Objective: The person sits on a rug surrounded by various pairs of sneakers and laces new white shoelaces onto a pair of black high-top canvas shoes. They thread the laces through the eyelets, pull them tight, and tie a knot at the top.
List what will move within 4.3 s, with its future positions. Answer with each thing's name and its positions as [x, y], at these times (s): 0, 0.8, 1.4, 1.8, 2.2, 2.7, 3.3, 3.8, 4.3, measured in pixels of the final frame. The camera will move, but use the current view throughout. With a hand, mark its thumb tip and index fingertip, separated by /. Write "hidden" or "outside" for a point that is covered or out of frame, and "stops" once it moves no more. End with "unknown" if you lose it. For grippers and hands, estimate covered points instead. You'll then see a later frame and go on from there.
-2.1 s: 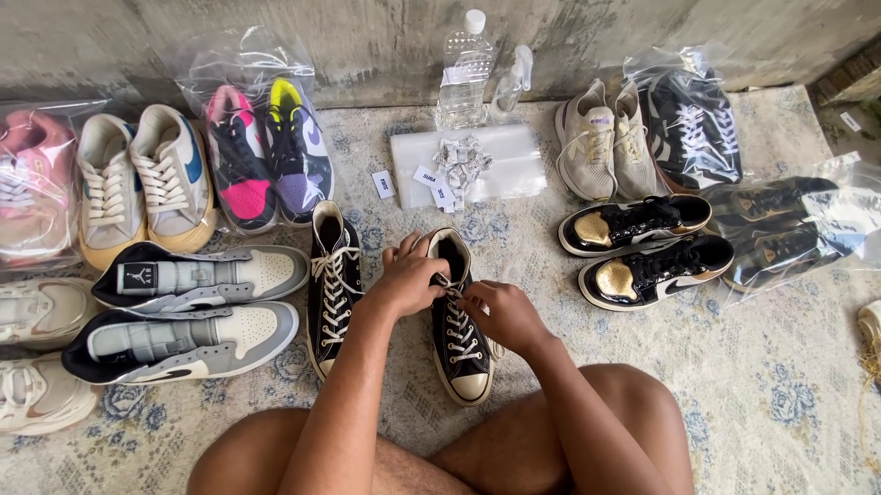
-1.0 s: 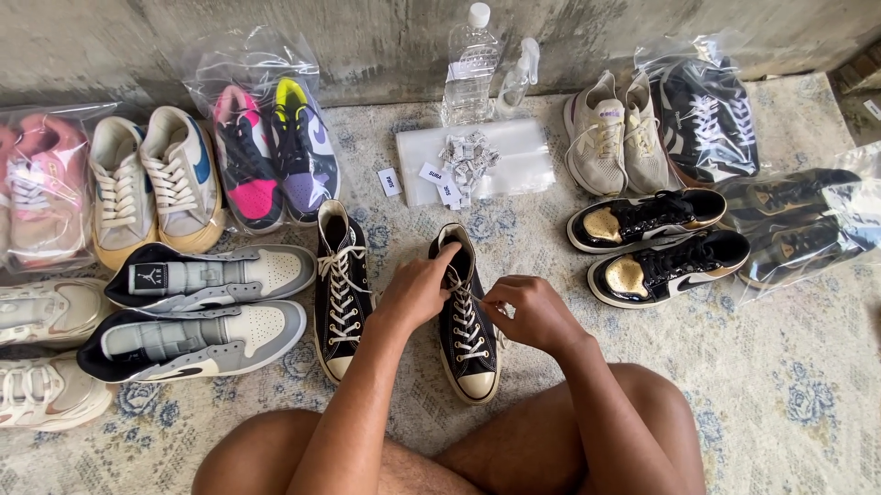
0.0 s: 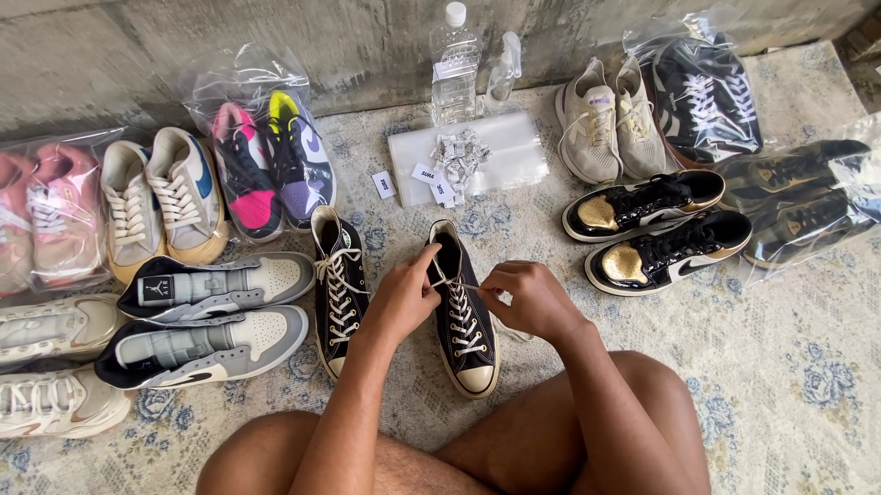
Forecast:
left hand: [428, 295]/[437, 251] [452, 306]/[455, 305] [444, 313]/[441, 317] [453, 327]/[445, 298] [416, 321]/[416, 328] [463, 330]/[453, 314] [459, 315]/[453, 319] [462, 300]/[450, 306] [454, 264]/[453, 265]
right hand: [488, 291]/[491, 299] [494, 302]/[489, 303] [484, 304]/[479, 303] [474, 309]/[469, 311] [478, 305]/[474, 309] [474, 313]/[472, 313] [479, 310]/[469, 294] [468, 307]/[468, 279] [485, 286]/[484, 280]

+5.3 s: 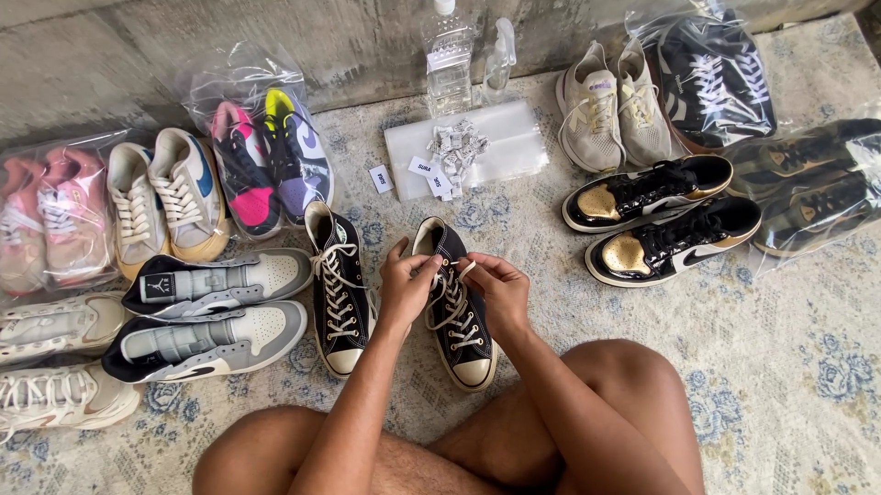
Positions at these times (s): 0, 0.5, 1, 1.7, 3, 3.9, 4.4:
left hand: [439, 261]/[440, 264] [440, 266]/[443, 263] [448, 268]/[443, 268] [405, 264]/[409, 269] [428, 256]/[426, 261] [444, 289]/[438, 270] [444, 276]/[437, 275]
right hand: [464, 266]/[471, 257] [455, 266]/[463, 257] [463, 268]/[457, 253] [458, 258]/[459, 249] [454, 255]/[455, 249] [450, 265]/[457, 262] [459, 258]/[462, 266]

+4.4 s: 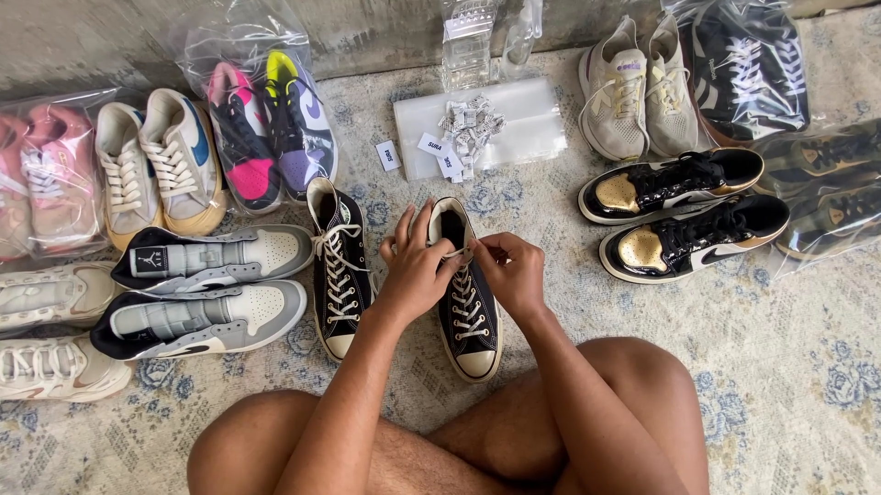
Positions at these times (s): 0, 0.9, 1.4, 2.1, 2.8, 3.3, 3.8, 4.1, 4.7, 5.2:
left hand: [458, 259]/[451, 257] [439, 235]/[439, 242] [453, 240]/[453, 243] [449, 238]/[453, 246] [453, 248]/[453, 253] [437, 236]/[441, 243] [460, 256]/[461, 264] [461, 323]/[463, 329] [452, 272]/[444, 274] [448, 326]/[450, 330]
right hand: [476, 241]/[478, 250] [458, 267]/[466, 245] [476, 257]/[458, 236] [478, 263]/[461, 240] [470, 265]/[460, 238] [473, 266]/[462, 241] [470, 265]/[463, 254] [480, 302]/[477, 297] [471, 282]/[475, 282] [481, 310]/[489, 318]

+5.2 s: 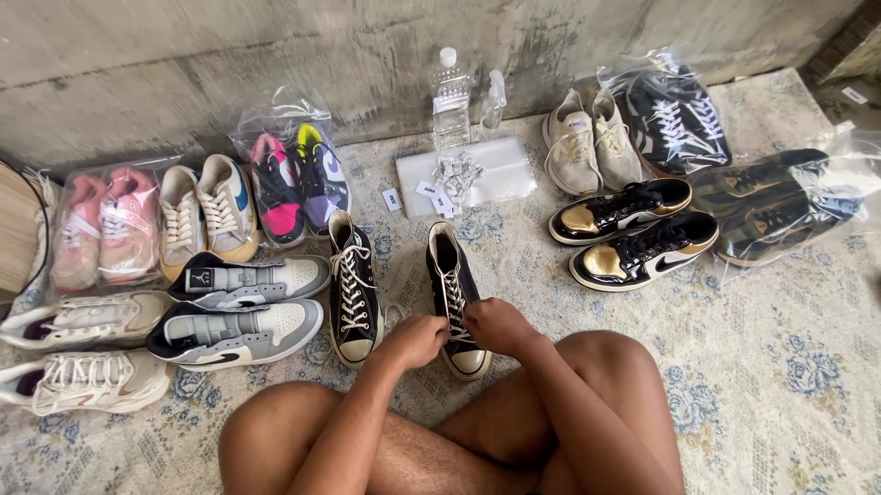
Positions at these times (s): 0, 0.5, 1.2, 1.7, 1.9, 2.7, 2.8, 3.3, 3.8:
white shoelace: [456, 308] [461, 304] [460, 314] [465, 296] [460, 280] [461, 276] [459, 277] [455, 290] [459, 267]
left hand: [440, 336]/[443, 343] [438, 282]/[441, 294] [432, 210]/[449, 230] [431, 217]/[427, 189] [443, 203]/[413, 155] [470, 181]/[471, 166] [467, 183]/[471, 169] [471, 200]/[473, 200] [458, 183]/[462, 182]
right hand: [468, 321]/[476, 329] [475, 289]/[473, 296] [479, 204]/[460, 234] [478, 205]/[463, 185] [477, 194]/[493, 144] [477, 183]/[476, 171] [473, 187]/[469, 176] [458, 223]/[447, 226] [447, 279]/[435, 266]

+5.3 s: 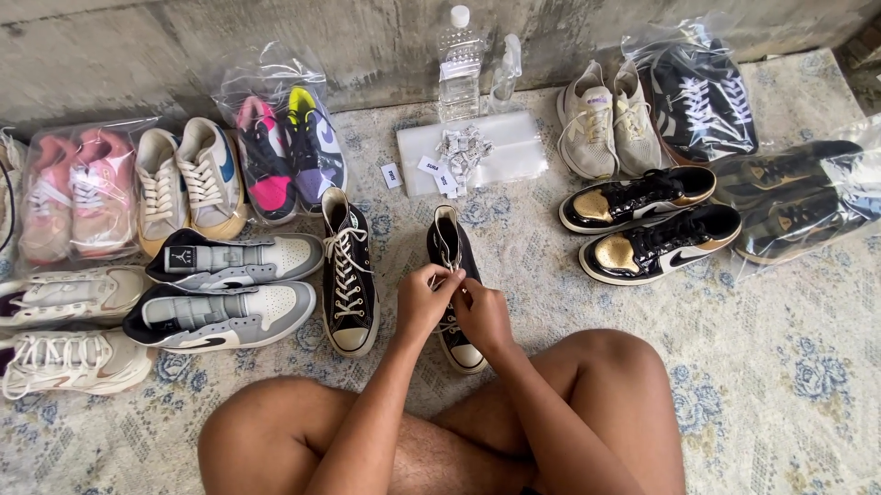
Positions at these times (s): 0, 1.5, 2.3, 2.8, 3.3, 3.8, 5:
black high-top canvas shoe: [457, 292] [457, 292] [462, 273] [451, 258] [432, 288] [457, 272] [456, 277]
white shoelace: [453, 286] [445, 267] [462, 254] stops
left hand: [461, 275]/[454, 280] [442, 303]/[442, 302] [437, 269]/[418, 267] [426, 238]/[401, 218] [368, 243]/[391, 250] [410, 259]/[427, 245] [458, 316]/[445, 285]
right hand: [457, 291]/[456, 292] [461, 308]/[466, 313] [434, 331]/[476, 269] [451, 337]/[484, 252] [492, 344]/[481, 249] [502, 305]/[518, 213] [473, 312]/[477, 270]

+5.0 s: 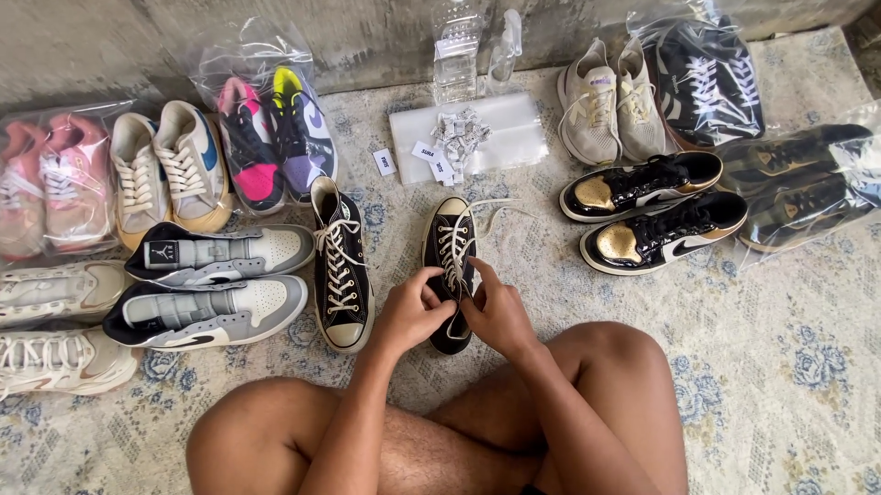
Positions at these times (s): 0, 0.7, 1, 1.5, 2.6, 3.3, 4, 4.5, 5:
left hand: [452, 309]/[439, 276] [443, 316]/[448, 312] [436, 314]/[438, 312] [457, 285]/[456, 287] [443, 292]/[441, 277] [452, 292]/[449, 278] [449, 287]/[444, 281] stops
right hand: [468, 304]/[471, 259] [469, 305]/[473, 299] [465, 306]/[459, 308] [465, 303]/[469, 298] [465, 310]/[474, 308] [465, 310]/[470, 309] [469, 290]/[473, 295] stops

